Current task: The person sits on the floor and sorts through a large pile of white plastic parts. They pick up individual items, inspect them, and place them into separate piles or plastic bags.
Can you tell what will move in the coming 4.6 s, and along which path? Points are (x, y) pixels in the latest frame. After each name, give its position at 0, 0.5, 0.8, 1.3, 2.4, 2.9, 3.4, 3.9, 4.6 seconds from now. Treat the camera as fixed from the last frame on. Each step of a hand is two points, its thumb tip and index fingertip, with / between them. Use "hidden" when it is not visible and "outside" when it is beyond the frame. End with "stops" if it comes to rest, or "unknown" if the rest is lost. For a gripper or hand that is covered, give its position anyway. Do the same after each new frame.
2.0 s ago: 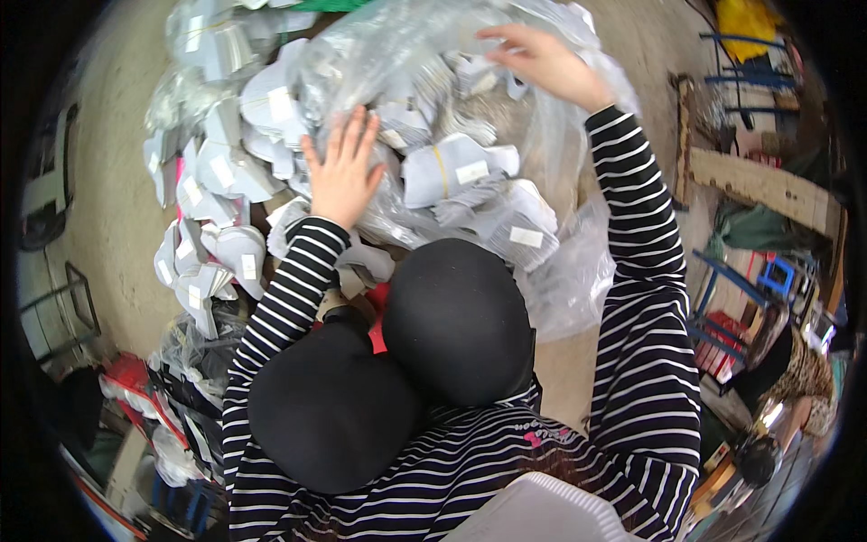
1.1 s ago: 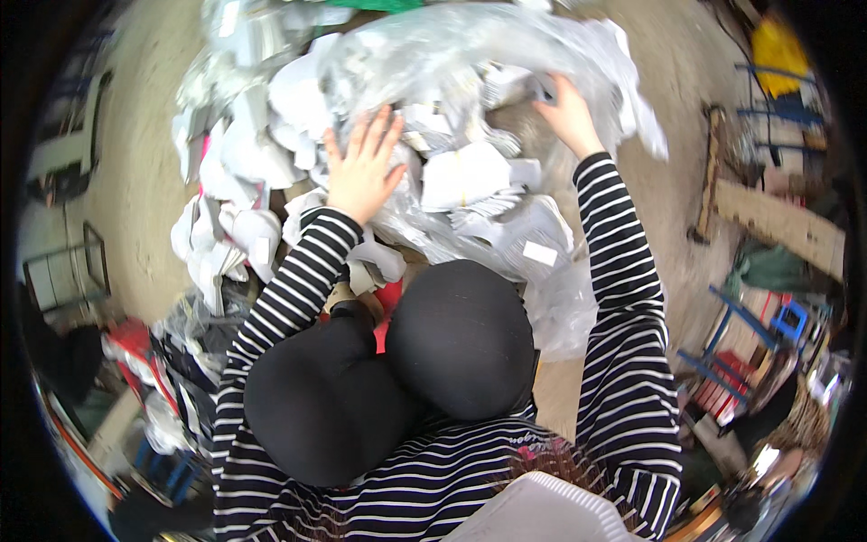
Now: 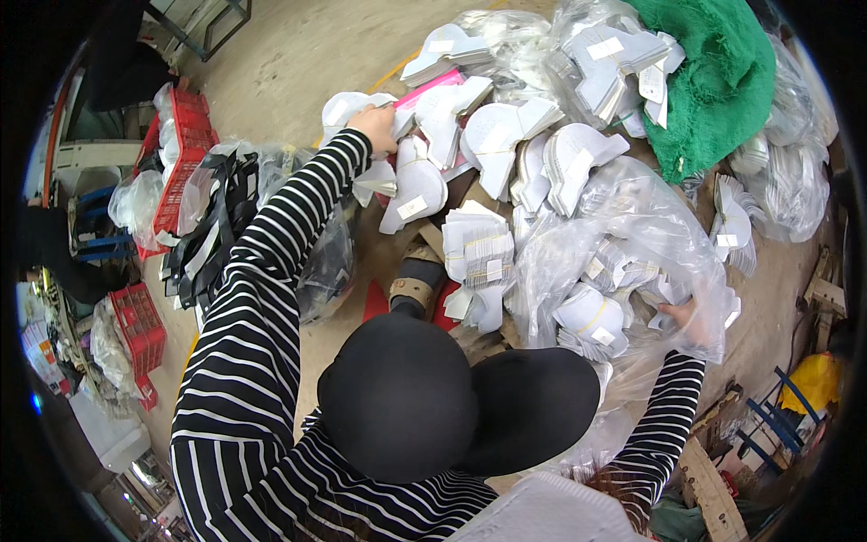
thin stack of white cut pieces: (352, 111) (382, 105) (366, 80) (560, 199) (594, 288) (624, 312) (608, 345) (596, 334) (638, 311)
thick banded stack of white cut pieces: (589, 318) (589, 318) (589, 318) (589, 318) (589, 318) (589, 318) (589, 318) (530, 291) (613, 234)
large clear plastic bag: (626, 257) (628, 255) (624, 264) (647, 282) (690, 350) stops
left hand: (389, 149)/(388, 121) (392, 103)/(385, 77) (372, 64)/(356, 39) (580, 204)/(591, 163) (605, 205)/(613, 236) (656, 296)/(650, 237) (544, 273)/(514, 270) (528, 335)/(528, 283) (599, 253)/(602, 233)
right hand: (664, 309)/(688, 284) (650, 316)/(677, 303) (647, 324)/(668, 310) (625, 341)/(658, 331) (599, 366)/(643, 330) (613, 342)/(628, 298) (610, 354)/(603, 328) (600, 337)/(586, 311) (615, 329)/(627, 299)

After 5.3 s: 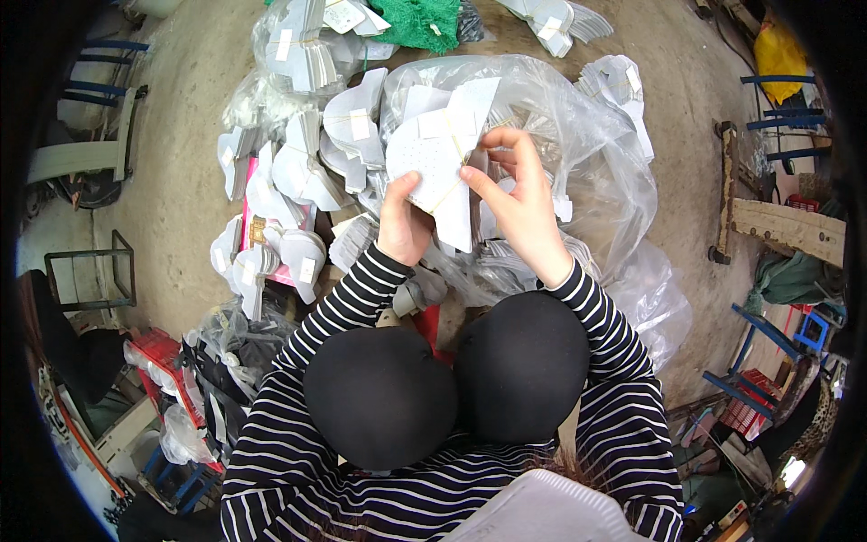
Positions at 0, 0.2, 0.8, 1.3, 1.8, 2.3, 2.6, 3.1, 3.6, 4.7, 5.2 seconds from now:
thin stack of white cut pieces: (440, 159) (434, 159) (434, 178) (385, 159) (405, 174) (448, 189) (465, 198) (439, 155) (419, 171) (337, 164) (435, 236)
thick banded stack of white cut pieces: (436, 115) (431, 115) (424, 132) (431, 163) (450, 149) (436, 136) (463, 142) (472, 134) (469, 146) (418, 162) (467, 283)
yellow rubber band: (458, 163) (452, 162) (455, 168) (459, 169) (468, 153) (508, 165) (527, 156) (487, 197) (491, 147) (495, 179) (492, 192)
left hand: (412, 171)/(438, 150) (418, 171)/(437, 154) (418, 188)/(438, 168) (360, 171)/(398, 146) (389, 196)/(411, 152) (428, 217)/(408, 138) (458, 231)/(424, 136) (419, 171)/(437, 156) (402, 189)/(422, 152) (326, 174)/(365, 149) (413, 225)/(447, 213)
right hand: (467, 171)/(483, 131) (464, 177)/(473, 168) (461, 186)/(458, 196) (526, 166)/(511, 177) (530, 143)/(519, 104) (485, 189)/(511, 116) (501, 173)/(524, 126) (532, 272)/(524, 276) (623, 78)/(603, 77) (565, 132)/(537, 103) (512, 240)/(441, 185)

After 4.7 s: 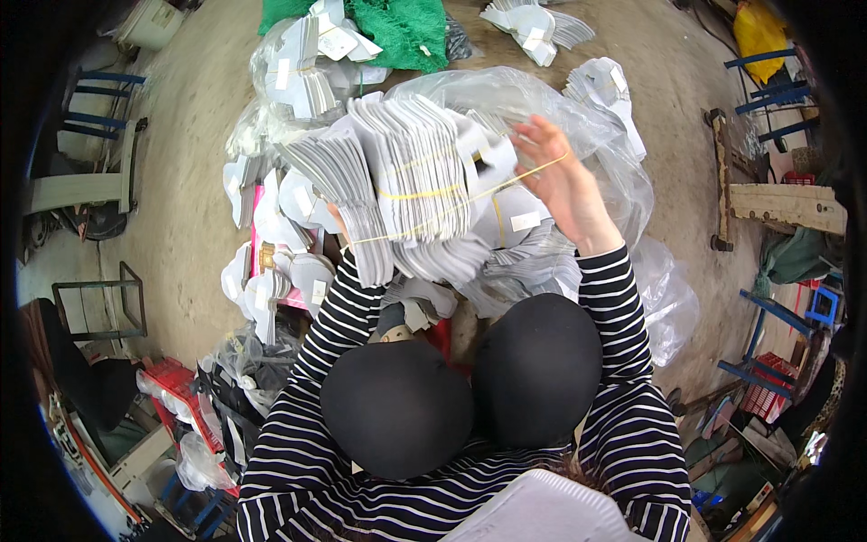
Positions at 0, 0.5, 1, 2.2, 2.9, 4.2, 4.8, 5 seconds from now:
thin stack of white cut pieces: (341, 187) (441, 249) (398, 176) (440, 197) (402, 191) (400, 201) (431, 202) (443, 202)
thick banded stack of white cut pieces: (420, 179) (474, 281) (454, 181) (445, 125) (468, 175) (459, 178) (473, 167) (472, 154)
yellow rubber band: (494, 190) (491, 199) (462, 197) (508, 200) (409, 184) (421, 199) (457, 188) (458, 194)
left hand: (332, 197)/(367, 171) (420, 240)/(451, 227) (366, 180)/(412, 159) (411, 225)/(392, 131) (382, 200)/(413, 167) (380, 203)/(411, 172) (417, 215)/(434, 189) (430, 218)/(427, 169)
right hand: (555, 138)/(527, 113) (514, 242)/(443, 198) (529, 240)/(510, 248) (472, 226)/(484, 130) (540, 154)/(550, 134) (490, 206)/(494, 203) (509, 167)/(510, 192) (507, 171)/(511, 184)

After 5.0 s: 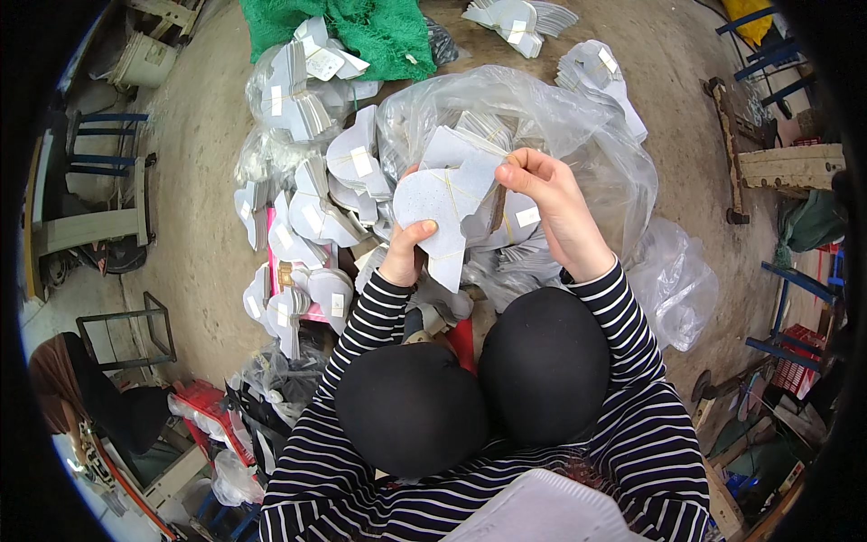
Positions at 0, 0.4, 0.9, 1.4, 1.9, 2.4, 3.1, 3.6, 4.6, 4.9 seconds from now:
thin stack of white cut pieces: (444, 206) (463, 213) (480, 211) (488, 211) (490, 213) (493, 207) (494, 204) (447, 161) (521, 100) (563, 98)
thick banded stack of white cut pieces: (467, 156) (468, 159) (481, 161) (490, 164) (493, 163) (494, 155) (499, 156) (493, 184) (513, 140) (528, 138)
yellow rubber band: (458, 196) (474, 203) (493, 202) (511, 193) (521, 184) (523, 174) (524, 188) hidden hidden hidden
left hand: (431, 223)/(427, 175) (453, 233)/(425, 168) (473, 233)/(441, 167) (488, 237)/(456, 171) (492, 231)/(459, 169) (497, 222)/(458, 166) (492, 215)/(456, 173) (430, 153)/(463, 155) (528, 181)/(527, 155) (534, 197)/(541, 178)
right hand: (496, 169)/(503, 181) (506, 186)/(530, 186) (522, 179)/(539, 171) (537, 176)/(536, 172) (545, 178)/(539, 174) (560, 181)/(547, 172) (548, 201)/(542, 190) (558, 186)/(560, 171) (520, 153)/(546, 122) (568, 148)/(570, 115)

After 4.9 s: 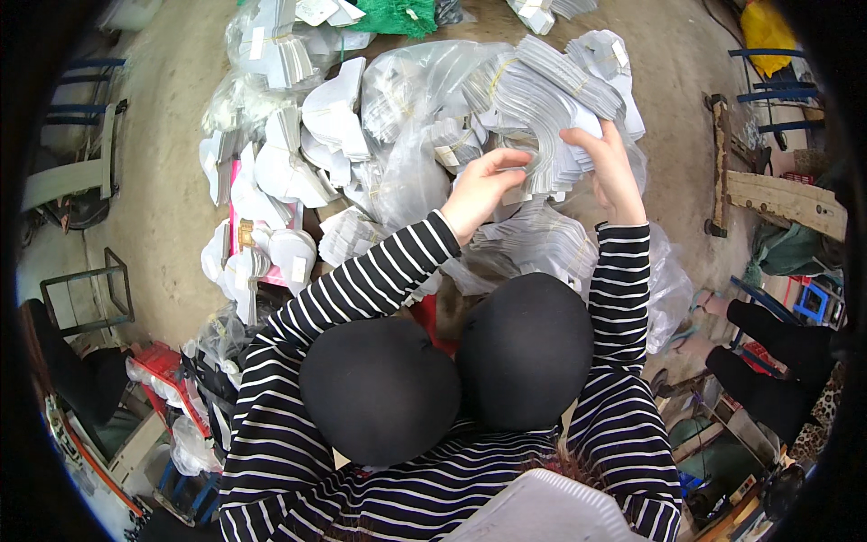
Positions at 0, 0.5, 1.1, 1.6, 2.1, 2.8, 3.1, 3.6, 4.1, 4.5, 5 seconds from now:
thin stack of white cut pieces: (572, 81) (530, 145) (633, 181) (658, 132) (538, 131) (526, 126) (531, 125) (528, 117) (525, 113) (516, 144) (520, 129)
thick banded stack of white cut pieces: (526, 115) (504, 159) (581, 147) (617, 163) (550, 145) (529, 115) (529, 131) (521, 129) (512, 124) (513, 191) (529, 191)
small white paper label: hidden hidden hidden hidden hidden hidden hidden hidden hidden (540, 110) (580, 126)
left hand: (524, 177)/(533, 158) (495, 139)/(465, 127) (539, 203)/(555, 128) (324, 198)/(324, 180) (336, 208)/(324, 185) (330, 211)/(331, 195) (331, 206)/(330, 195) (326, 205)/(326, 201) (315, 216)/(320, 215) (530, 106)/(552, 74) (518, 102)/(547, 92)
right hand: (568, 133)/(574, 100) (554, 206)/(563, 162) (639, 208)/(604, 160) (679, 190)/(657, 156) (537, 170)/(572, 124) (509, 172)/(552, 133) (515, 170)/(555, 131) (501, 166)/(556, 120) (494, 169)/(533, 119) (555, 126)/(535, 111) (598, 134)/(584, 128)

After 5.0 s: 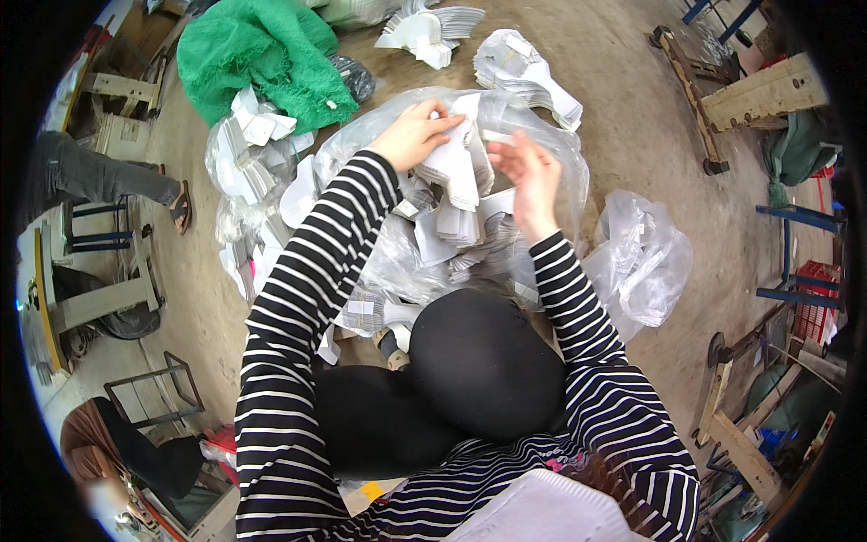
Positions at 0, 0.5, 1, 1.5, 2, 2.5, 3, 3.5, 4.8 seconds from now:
thin stack of white cut pieces: (454, 163) (462, 156) (467, 157) (455, 166) (449, 168) (449, 168) (451, 156) (458, 149) (585, 48)
thick banded stack of white cut pieces: (459, 214) (459, 214) (459, 214) (459, 214) (459, 214) (459, 214) (459, 214) (460, 210) (496, 46)
small white paper label: (497, 137) (486, 99) (478, 106) (465, 107) (455, 113) (452, 113) (459, 114) (466, 110) (458, 72)
left hand: (442, 140)/(463, 118) (458, 117)/(462, 113) (458, 117)/(457, 111) (441, 125)/(442, 117) (436, 128)/(438, 120) (436, 127)/(438, 121) (436, 118)/(434, 110) (442, 123)/(425, 119) (369, 274)/(384, 250)
right hand: (515, 136)/(503, 137) (489, 97)/(490, 93) (479, 102)/(483, 104) (469, 105)/(468, 96) (460, 109)/(460, 102) (455, 109)/(454, 105) (463, 101)/(464, 102) (471, 120)/(490, 106) (609, 40)/(569, 20)

